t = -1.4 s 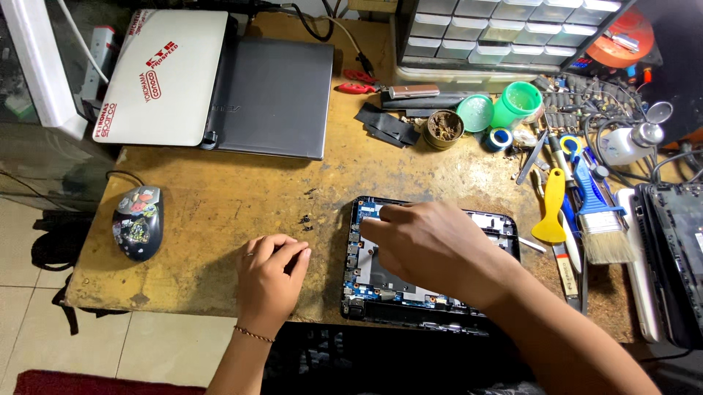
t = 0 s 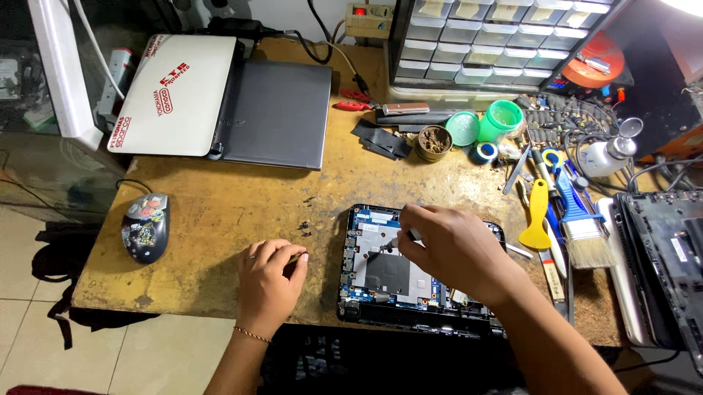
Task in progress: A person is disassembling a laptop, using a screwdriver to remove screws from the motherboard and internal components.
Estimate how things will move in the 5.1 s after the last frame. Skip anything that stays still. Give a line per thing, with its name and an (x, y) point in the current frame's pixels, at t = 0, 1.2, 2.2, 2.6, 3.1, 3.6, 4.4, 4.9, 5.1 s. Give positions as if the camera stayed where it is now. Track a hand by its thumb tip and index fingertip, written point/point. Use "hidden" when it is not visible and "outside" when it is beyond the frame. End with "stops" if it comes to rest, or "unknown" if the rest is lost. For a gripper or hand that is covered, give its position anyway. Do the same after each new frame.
silver and black screwdriver: (411, 235) (409, 233) (397, 244) stops
left hand: (303, 257)/(302, 252) (306, 258)/(306, 258) (363, 266)/(362, 257) stops
right hand: (403, 234)/(411, 232) (406, 233)/(410, 230) (398, 261)/(397, 242) (393, 241)/(403, 231) (389, 244)/(399, 228) (391, 247)/(395, 227) (395, 250)/(396, 233) (405, 255)/(396, 230) (406, 255)/(390, 235)

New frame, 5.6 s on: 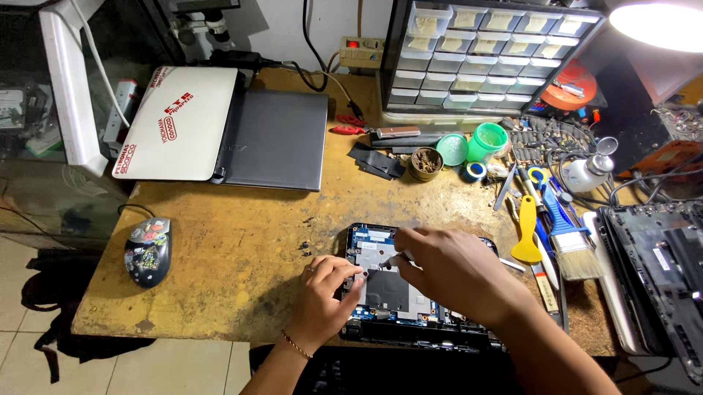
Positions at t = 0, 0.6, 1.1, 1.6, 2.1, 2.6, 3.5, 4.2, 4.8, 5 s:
silver and black screwdriver: (400, 258) (400, 235) (391, 238) (390, 238) (390, 237) (387, 238) (386, 238) (375, 242) stops
left hand: (363, 279)/(362, 272) (355, 275)/(353, 271) (359, 277)/(355, 277) (360, 278)/(356, 275) (360, 277)/(356, 276) (361, 279)/(356, 275) (360, 279)/(356, 275) (351, 274)/(348, 271) (305, 278)/(305, 271) (306, 279)/(305, 273)
right hand: (397, 261)/(412, 258) (394, 244)/(403, 233) (380, 246)/(395, 234) (380, 243)/(394, 233) (381, 242)/(394, 232) (378, 241)/(391, 234) (378, 243)/(390, 234) (373, 237)/(400, 252) (387, 252)/(357, 226) (375, 258)/(354, 213)

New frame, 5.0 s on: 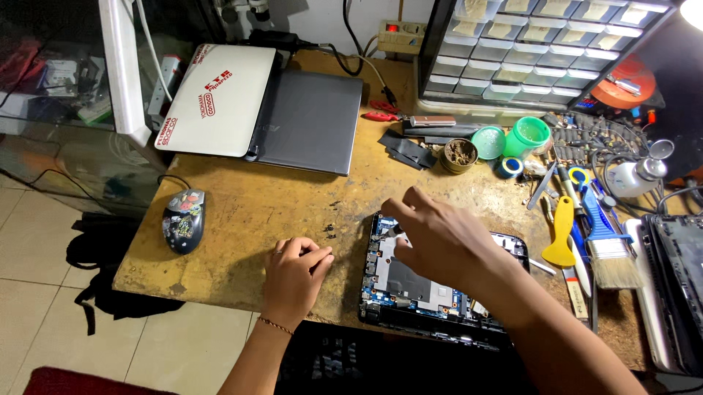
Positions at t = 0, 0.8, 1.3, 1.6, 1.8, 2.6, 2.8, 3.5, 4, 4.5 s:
silver and black screwdriver: (398, 228) (398, 229) (400, 228) (400, 227) (403, 227) (465, 238) (500, 234) (493, 226) (474, 224) (469, 229)
left hand: (329, 261)/(329, 255) (328, 260)/(324, 260) (318, 252)/(320, 247) (339, 243)/(338, 237) (357, 246)/(356, 237) (348, 257)/(348, 248) (319, 260)/(324, 256) (325, 259)/(326, 255) (355, 262)/(353, 252) (427, 277)/(427, 268)
right hand: (402, 244)/(382, 198) (396, 246)/(385, 194) (403, 244)/(389, 199) (412, 233)/(394, 202) (412, 242)/(393, 201) (472, 244)/(477, 242) (487, 241)/(510, 238) (483, 232)/(508, 228) (474, 227)/(485, 224) (469, 236)/(472, 227)

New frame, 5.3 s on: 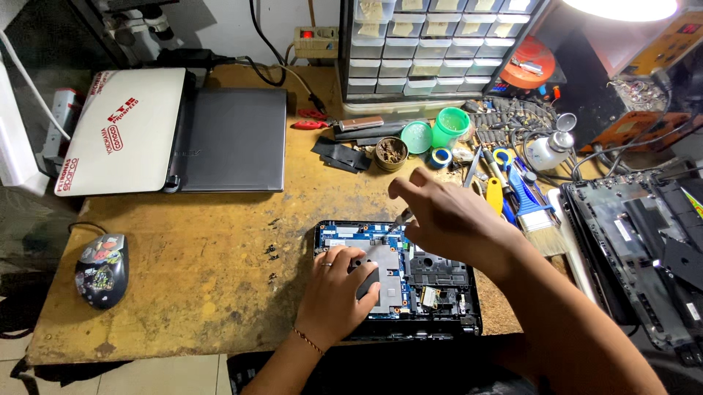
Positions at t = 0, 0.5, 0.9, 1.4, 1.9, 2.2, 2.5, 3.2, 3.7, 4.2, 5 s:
silver and black screwdriver: (404, 216) (404, 216) (406, 214) (422, 227) (466, 269) (503, 273) (492, 272) stops
silver metal heat plate with black square: (367, 274) (367, 274) (367, 274) (367, 274) (367, 274) (367, 274) (367, 274) (367, 274) (361, 275) (364, 275) (644, 270)
left hand: (375, 286)/(372, 268) (374, 286)/(371, 269) (375, 287)/(371, 270) (374, 281)/(368, 249) (337, 289)/(335, 282) (276, 285)/(275, 282) (286, 281)/(283, 282) (305, 301)/(300, 287) (340, 313)/(324, 278) (337, 325)/(320, 289) (472, 346)/(486, 324)
right hand: (417, 226)/(396, 199) (420, 227)/(393, 203) (397, 216)/(413, 206) (430, 229)/(440, 222) (479, 280)/(483, 268) (508, 290)/(515, 282) (492, 287)/(502, 277) (432, 313)/(440, 296) (388, 308)/(400, 291) (401, 302)/(412, 295) (676, 313)/(700, 303)

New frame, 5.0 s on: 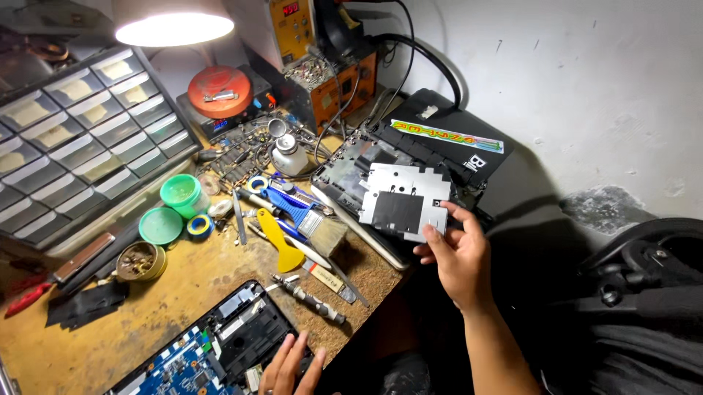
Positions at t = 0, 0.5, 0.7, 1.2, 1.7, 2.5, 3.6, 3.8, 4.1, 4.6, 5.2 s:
silver and black screwdriver: (310, 300) (310, 300) (310, 300) (308, 299) (268, 349) outside outside outside outside hidden hidden
silver metal heat plate with black square: (404, 203) (395, 184) stops
left hand: (326, 379)/(323, 350) outside outside outside outside outside outside outside outside outside outside
right hand: (424, 232)/(438, 207) (415, 206)/(436, 197) (404, 221)/(417, 214) (319, 309)/(324, 293) (295, 350)/(293, 335) outside outside outside outside outside outside

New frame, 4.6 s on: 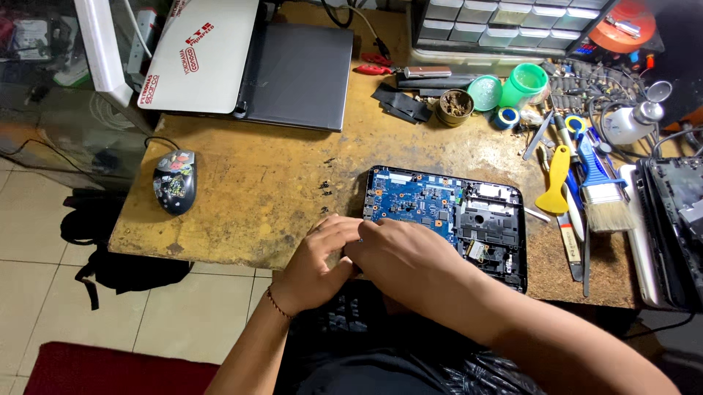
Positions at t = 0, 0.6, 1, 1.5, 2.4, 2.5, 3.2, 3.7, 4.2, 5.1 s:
silver and black screwdriver: hidden hidden hidden hidden hidden hidden (370, 259) (425, 241) (593, 256) (555, 241)
left hand: (355, 257)/(374, 238) (377, 269)/(358, 248) (382, 262)/(370, 238) (363, 267)/(352, 251) (361, 269)/(359, 257) (363, 269)/(359, 258) (362, 266)/(360, 258) (342, 243)/(349, 238) (329, 219)/(333, 211) (388, 258)/(387, 255)
right hand: (375, 261)/(378, 270) (370, 260)/(360, 250) (365, 259)/(355, 233) (363, 264)/(353, 234) (373, 258)/(361, 236) (380, 264)/(360, 238) (380, 257)/(373, 244) (425, 241)/(423, 235) (591, 265)/(601, 269) (426, 261)/(429, 257)

